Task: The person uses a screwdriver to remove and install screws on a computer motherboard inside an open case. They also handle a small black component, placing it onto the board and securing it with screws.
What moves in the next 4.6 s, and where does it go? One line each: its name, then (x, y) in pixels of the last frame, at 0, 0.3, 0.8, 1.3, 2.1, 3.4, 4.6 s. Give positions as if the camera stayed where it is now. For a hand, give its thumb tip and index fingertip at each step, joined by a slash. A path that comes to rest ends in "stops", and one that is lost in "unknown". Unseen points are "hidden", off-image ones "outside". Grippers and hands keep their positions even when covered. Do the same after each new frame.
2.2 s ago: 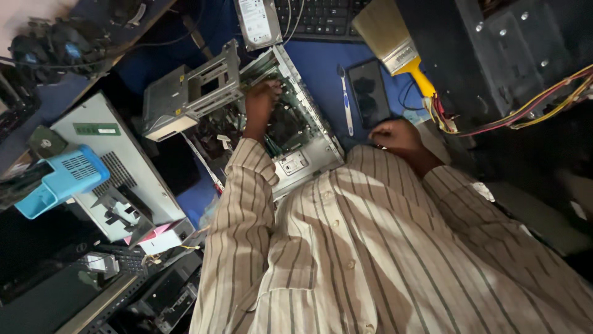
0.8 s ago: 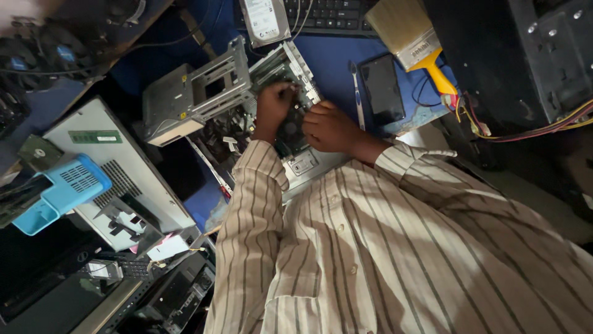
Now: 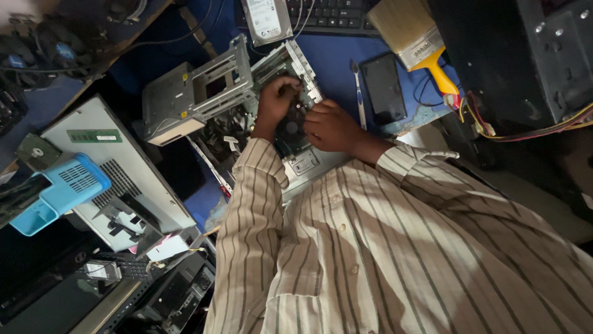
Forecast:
left hand: (293, 87)/(297, 83) (292, 89)/(296, 86) (300, 93)/(302, 87) (302, 93)/(303, 89) (304, 92)/(305, 89) (308, 96)/(311, 92) (313, 99)/(312, 94)
right hand: (309, 134)/(312, 132) (310, 135)/(313, 133) (311, 135)/(315, 133) (313, 136)/(316, 134) (314, 138)/(317, 135) (317, 141)/(321, 138) (319, 142)/(322, 139)

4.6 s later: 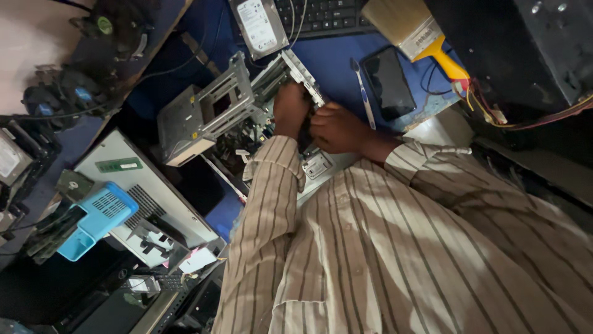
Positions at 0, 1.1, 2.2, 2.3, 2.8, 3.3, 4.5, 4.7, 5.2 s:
screwdriver with blue and red handle: (238, 193) (238, 193) (284, 187) (277, 186) (271, 218) (323, 139) (351, 116) (330, 152) (289, 132)
black CPU cooler fan: (305, 134) (268, 170) (253, 205) (253, 205) (253, 205) (253, 205) (253, 205) (253, 205) (296, 135)
left hand: (308, 98)/(306, 94) (283, 200)/(274, 192) (285, 183)/(278, 182) (282, 190)/(275, 188) (279, 230)/(271, 220) (329, 153)/(320, 139) (298, 169)/(285, 157) (334, 165)/(319, 144) (306, 142)/(305, 144)
right hand: (316, 141)/(319, 137) (313, 146)/(289, 119) (323, 175)/(311, 157) (323, 176)/(310, 159) (320, 183)/(310, 174) (337, 152)/(326, 133) (357, 108)/(364, 93) (331, 153)/(326, 139) (343, 114)/(304, 83)

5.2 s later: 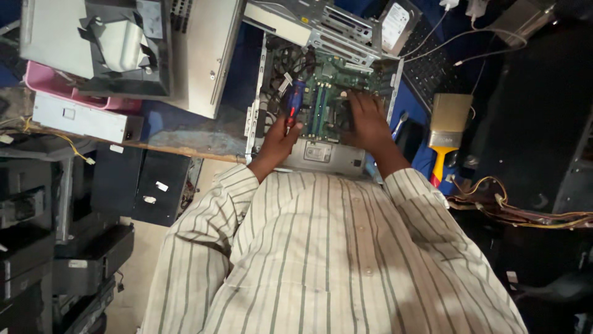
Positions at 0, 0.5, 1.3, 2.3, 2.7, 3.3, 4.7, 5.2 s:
screwdriver with blue and red handle: (294, 108) (290, 105) (292, 103) (404, 129) (398, 135) (398, 136) (397, 133) (393, 130)
black CPU cooler fan: (348, 115) (342, 118) (340, 120) (357, 120) (358, 115) (358, 116) (361, 114) (360, 111)
left hand: (300, 127)/(294, 128) (298, 124)/(292, 126) (299, 122)/(294, 125) (346, 124)/(364, 109) (343, 128)/(357, 118) (345, 130)/(354, 119) (348, 123)/(358, 116) (346, 123)/(357, 114)
right hand: (343, 137)/(349, 92) (343, 141)/(348, 101) (346, 138)/(345, 98) (411, 132)/(429, 122) (398, 139)/(416, 129) (395, 138)/(416, 130) (402, 116)/(415, 124) (412, 147)/(395, 130)

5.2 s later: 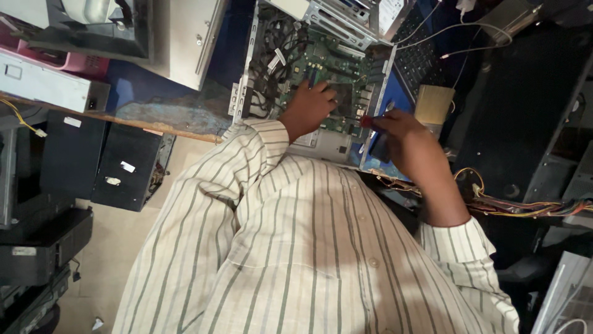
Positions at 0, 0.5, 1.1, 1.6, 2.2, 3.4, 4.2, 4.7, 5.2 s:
screwdriver with blue and red handle: (371, 122) (369, 121) (375, 125) (376, 120) (372, 121) (361, 84) (356, 65) stops
left hand: (320, 113)/(332, 105) (322, 114)/(332, 108) (322, 113)/(332, 106) (321, 113)/(330, 107) (324, 116)/(331, 104) (316, 121)/(329, 110) (361, 77)/(359, 62) (354, 74)/(360, 56) (359, 78)/(359, 59)
right hand: (388, 141)/(373, 122) (379, 111)/(394, 126) (381, 132)/(386, 113) (382, 126)/(400, 126) (372, 118)/(386, 116) (359, 84)/(374, 81) (363, 74)/(361, 50) (354, 50)/(376, 60) (360, 49)/(374, 53)

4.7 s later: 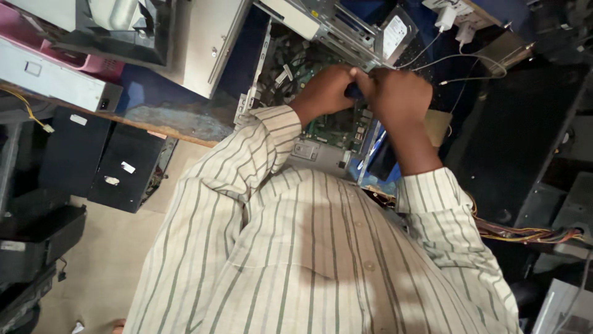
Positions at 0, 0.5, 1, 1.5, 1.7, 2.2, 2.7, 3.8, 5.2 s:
screwdriver with blue and red handle: (353, 91) (357, 92) (354, 97) (354, 96) (354, 98) (353, 95) (349, 98) (378, 127) (366, 131)
left hand: (355, 98)/(362, 82) (361, 103)/(361, 85) (362, 107)/(364, 90) (359, 107)/(368, 84) (356, 103)/(367, 93) (356, 106)/(360, 85) (355, 106)/(360, 93) (372, 145)/(389, 126) (358, 147)/(379, 128)
right hand: (355, 76)/(376, 87) (361, 76)/(375, 80) (352, 90)/(371, 87) (355, 84)/(372, 79) (357, 86)/(377, 87) (361, 81)/(379, 88) (351, 88)/(372, 95) (377, 129)/(389, 113) (367, 139)/(381, 127)

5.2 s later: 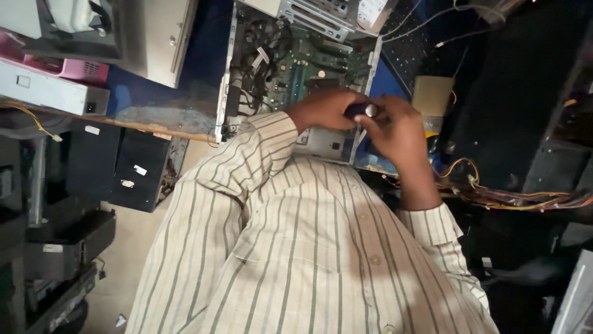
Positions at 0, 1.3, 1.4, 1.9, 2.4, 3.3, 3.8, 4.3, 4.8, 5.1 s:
screwdriver with blue and red handle: (358, 110) (345, 100) (347, 99) (347, 97) (353, 98) (330, 113) (335, 111) (339, 116) (339, 152) (348, 140)
left hand: (351, 127)/(372, 104) (349, 111)/(343, 96) (351, 115)/(349, 97) (354, 114)/(355, 96) (351, 116)/(351, 99) (328, 128)/(332, 110) (337, 125)/(337, 104) (342, 132)/(342, 100) (334, 158)/(341, 134) (307, 133)/(306, 115)
right hand: (359, 120)/(372, 105) (331, 99)/(358, 96) (337, 95)/(363, 95) (352, 106)/(357, 93) (345, 107)/(368, 102) (326, 126)/(340, 108) (322, 122)/(345, 106) (329, 126)/(348, 113) (333, 164)/(342, 144) (341, 142)/(353, 135)

